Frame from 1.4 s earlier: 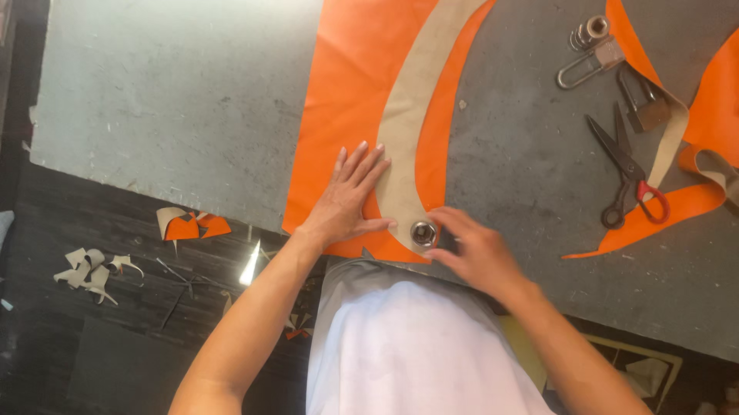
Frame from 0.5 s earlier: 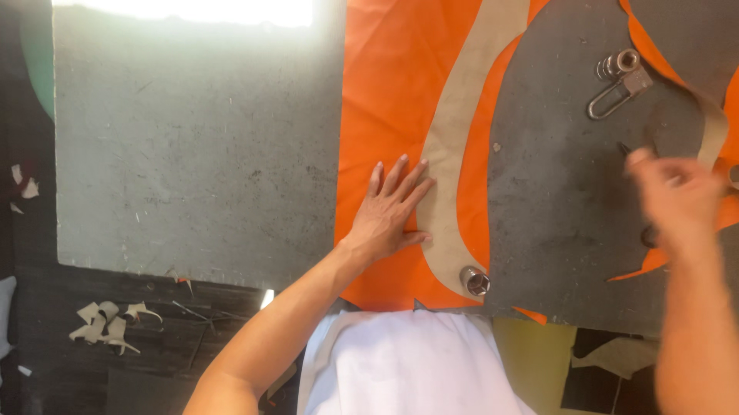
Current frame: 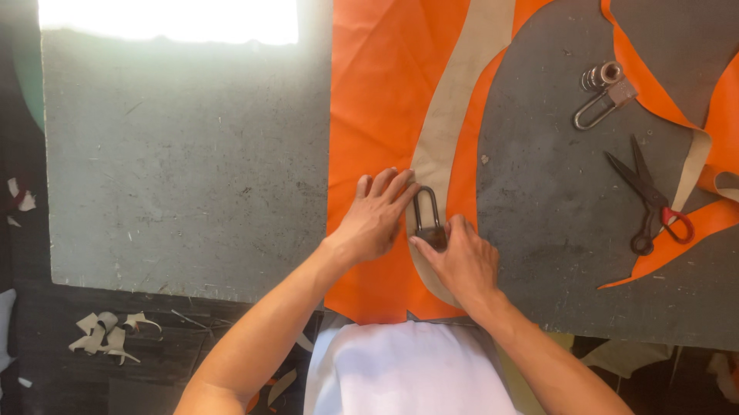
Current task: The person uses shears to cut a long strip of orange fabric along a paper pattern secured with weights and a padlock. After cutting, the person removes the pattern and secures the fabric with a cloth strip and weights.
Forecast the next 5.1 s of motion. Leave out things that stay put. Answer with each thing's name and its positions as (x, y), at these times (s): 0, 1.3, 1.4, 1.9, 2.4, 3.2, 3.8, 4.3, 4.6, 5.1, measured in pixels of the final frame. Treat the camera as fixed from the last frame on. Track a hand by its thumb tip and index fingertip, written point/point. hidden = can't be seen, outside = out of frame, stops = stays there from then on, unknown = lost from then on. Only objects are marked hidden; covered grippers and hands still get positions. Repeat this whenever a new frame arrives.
red-and-black handled shears: (652, 198) (652, 198) (652, 198) (652, 198) (652, 198) (640, 196) (631, 194) (539, 345) (497, 414) (476, 387)
dark rusty padlock: (430, 222) (419, 202) (419, 202) (419, 202) (419, 202) (421, 190) (425, 215) stops
silver long-shackle padlock: (607, 103) (459, 150) (437, 144) (466, 30) (460, 37) (460, 37) (460, 37) hidden hidden hidden
chrome square-drive socket weight: (603, 76) (603, 76) (603, 76) (603, 76) (578, 64) (435, 113) stops
left hand: (390, 227)/(414, 184) (415, 121)/(426, 88) (410, 117)/(424, 85) (417, 118)/(429, 82) (417, 136)/(423, 87) (425, 237)/(428, 198) (481, 297)/(473, 252) (469, 309)/(486, 287) (478, 313)/(477, 288) (479, 305)/(481, 286)
right hand: (411, 241)/(448, 232) (462, 154)/(473, 125) (440, 145)/(447, 118) (464, 28)/outside (565, 69)/(584, 46) (589, 90)/(612, 69) (625, 242)/(642, 221) (519, 376)/(524, 350) outside outside/(458, 410)

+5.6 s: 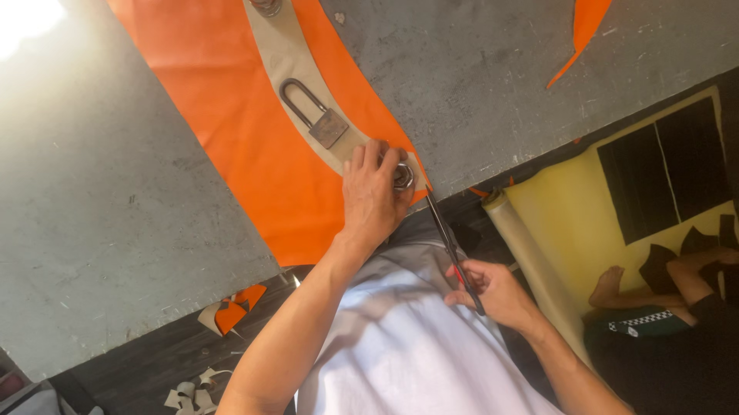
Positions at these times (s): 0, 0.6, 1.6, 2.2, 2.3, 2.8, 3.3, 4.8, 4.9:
red-and-black handled shears: (454, 256) (449, 247) (454, 237) (481, 235) (485, 234) (491, 235) (484, 232) (458, 223) (458, 224)
left hand: (408, 184)/(403, 159) (404, 187)/(403, 159) (415, 190)/(411, 163) (423, 189)/(416, 164) (423, 189)/(416, 164) (421, 191)/(416, 165) (419, 191)/(414, 165) stops
right hand: (446, 304)/(449, 280) (441, 294)/(447, 272) (438, 286)/(451, 271) (435, 286)/(449, 272) (437, 284)/(450, 272) (438, 285)/(452, 270) (438, 285)/(451, 271) (444, 278)/(455, 259) (444, 277)/(455, 259)

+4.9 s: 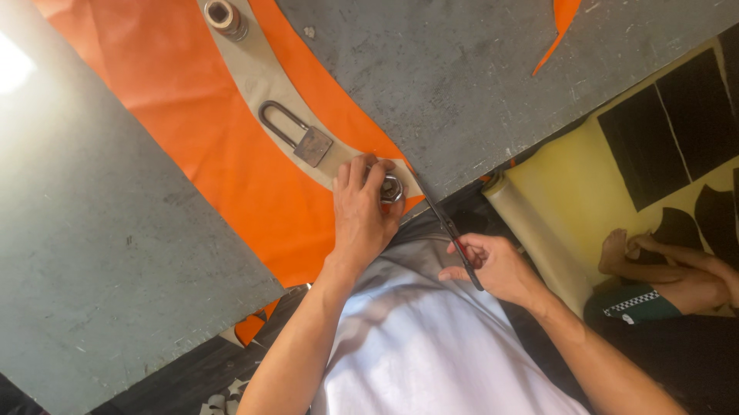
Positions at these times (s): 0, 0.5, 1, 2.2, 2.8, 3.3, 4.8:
red-and-black handled shears: (448, 227) (448, 229) (451, 230) (489, 208) (491, 210) (490, 209) (482, 231)
left hand: (399, 195)/(391, 167) (399, 203)/(393, 172) (412, 206)/(403, 176) (401, 214)/(379, 194) (427, 204)/(379, 191) (428, 201)/(382, 193) (420, 187)/(382, 190)
right hand: (441, 279)/(451, 258) (443, 280)/(453, 261) (451, 278)/(462, 263) (535, 241)/(518, 219) (537, 243)/(522, 221) (535, 241)/(527, 220) (509, 267)/(501, 243)

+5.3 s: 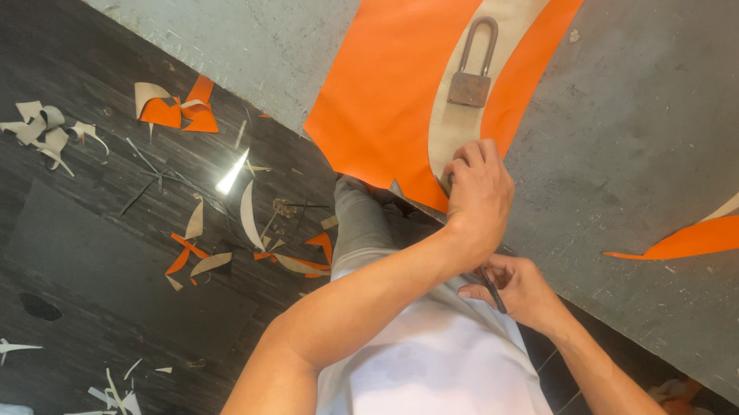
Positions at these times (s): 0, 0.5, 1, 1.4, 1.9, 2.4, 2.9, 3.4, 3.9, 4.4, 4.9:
red-and-black handled shears: (487, 282) (477, 280) (462, 268) (454, 261) (442, 254) (437, 245) (433, 235) (429, 229) (434, 191) (438, 161) (448, 134)
dark rusty padlock: (473, 69) (473, 69) (473, 69) (473, 69) (473, 69) (473, 69) (514, 67) (511, 96) stops
left hand: (481, 189)/(469, 161) (482, 189)/(471, 163) (488, 178)/(471, 158) (415, 141)/(417, 131) (412, 146)/(425, 132) (431, 135)/(433, 124) (468, 110)/(519, 79) (414, 102)/(445, 13) (409, 108)/(439, 19) (410, 105)/(436, 20) unknown
right hand: (458, 292)/(462, 272) (448, 286)/(466, 286) (439, 288)/(450, 273) (429, 275)/(441, 264) (415, 261)/(427, 254) (408, 241)/(423, 237) (405, 232)/(417, 230) (401, 220)/(413, 219) (402, 202)/(411, 194) (402, 178)/(408, 176) (402, 152)/(412, 158)

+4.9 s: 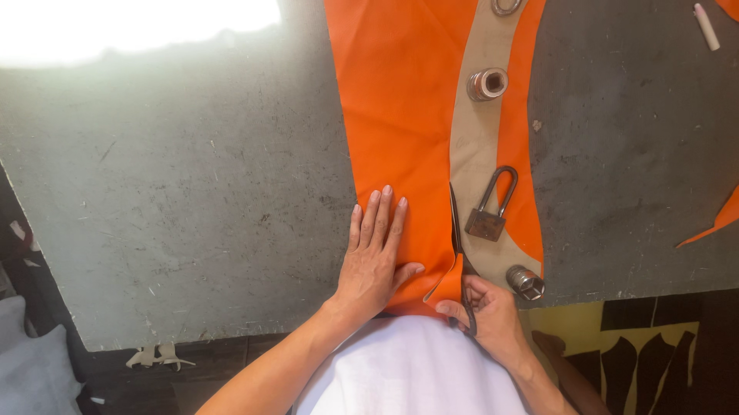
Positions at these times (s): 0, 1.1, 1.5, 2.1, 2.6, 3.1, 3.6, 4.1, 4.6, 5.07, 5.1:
red-and-black handled shears: (461, 256) (449, 196) (452, 179) (452, 150) (454, 122) (460, 87) (473, 55) (492, 30) (504, 11) outside outside
right hand: (437, 307)/(443, 290) (423, 239)/(429, 231) (425, 216)/(431, 210) (422, 186)/(429, 184) (423, 157)/(430, 157) (430, 120)/(432, 131) (454, 79)/(454, 102) (479, 50)/(476, 82) (488, 38)/(488, 68) (497, 22)/(496, 51) (497, 21)/(496, 50)

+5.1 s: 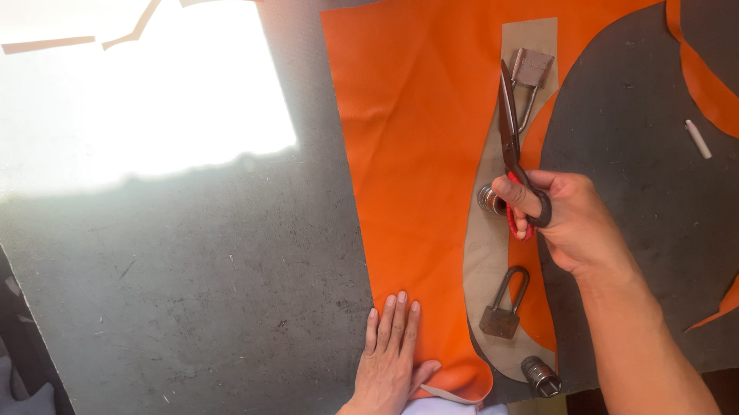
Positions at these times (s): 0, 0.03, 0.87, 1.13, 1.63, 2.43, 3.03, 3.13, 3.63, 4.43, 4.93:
red-and-black handled shears: (513, 154) (512, 154) (518, 113) (522, 79) (566, 110) (610, 300) (603, 295) (598, 293) (582, 315) (584, 348) (596, 359)
silver long-shackle padlock: (528, 84) (528, 84) (528, 84) (528, 84) (528, 84) (546, 83) (582, 102) (582, 102) (582, 102) (582, 102) hidden
chrome square-drive socket weight: (491, 198) (491, 198) (491, 198) (491, 198) (491, 198) (491, 198) (506, 194) (509, 193) (535, 167) stops
large orange fabric sheet: (413, 202) (413, 202) (413, 202) (413, 202) (390, 192) (311, 204) stops
left hand: (440, 366)/(412, 307) (440, 366)/(412, 307) (441, 363)/(410, 305) (443, 362)/(412, 302) (429, 353)/(396, 297) (552, 88)/(533, 47) (528, 183)/(514, 144) (492, 203)/(503, 180) (525, 244)/(523, 219) (550, 360)/(547, 319) (533, 358)/(546, 331)
right hand: (500, 183)/(499, 197) (500, 183)/(498, 196) (501, 143)/(503, 157) (501, 111)/(508, 129) (549, 153)/(547, 156) (593, 340)/(590, 323) (593, 339)/(591, 326) (593, 342)/(590, 326) (585, 362)/(580, 340) (599, 393)/(589, 366) (616, 407)/(604, 378)

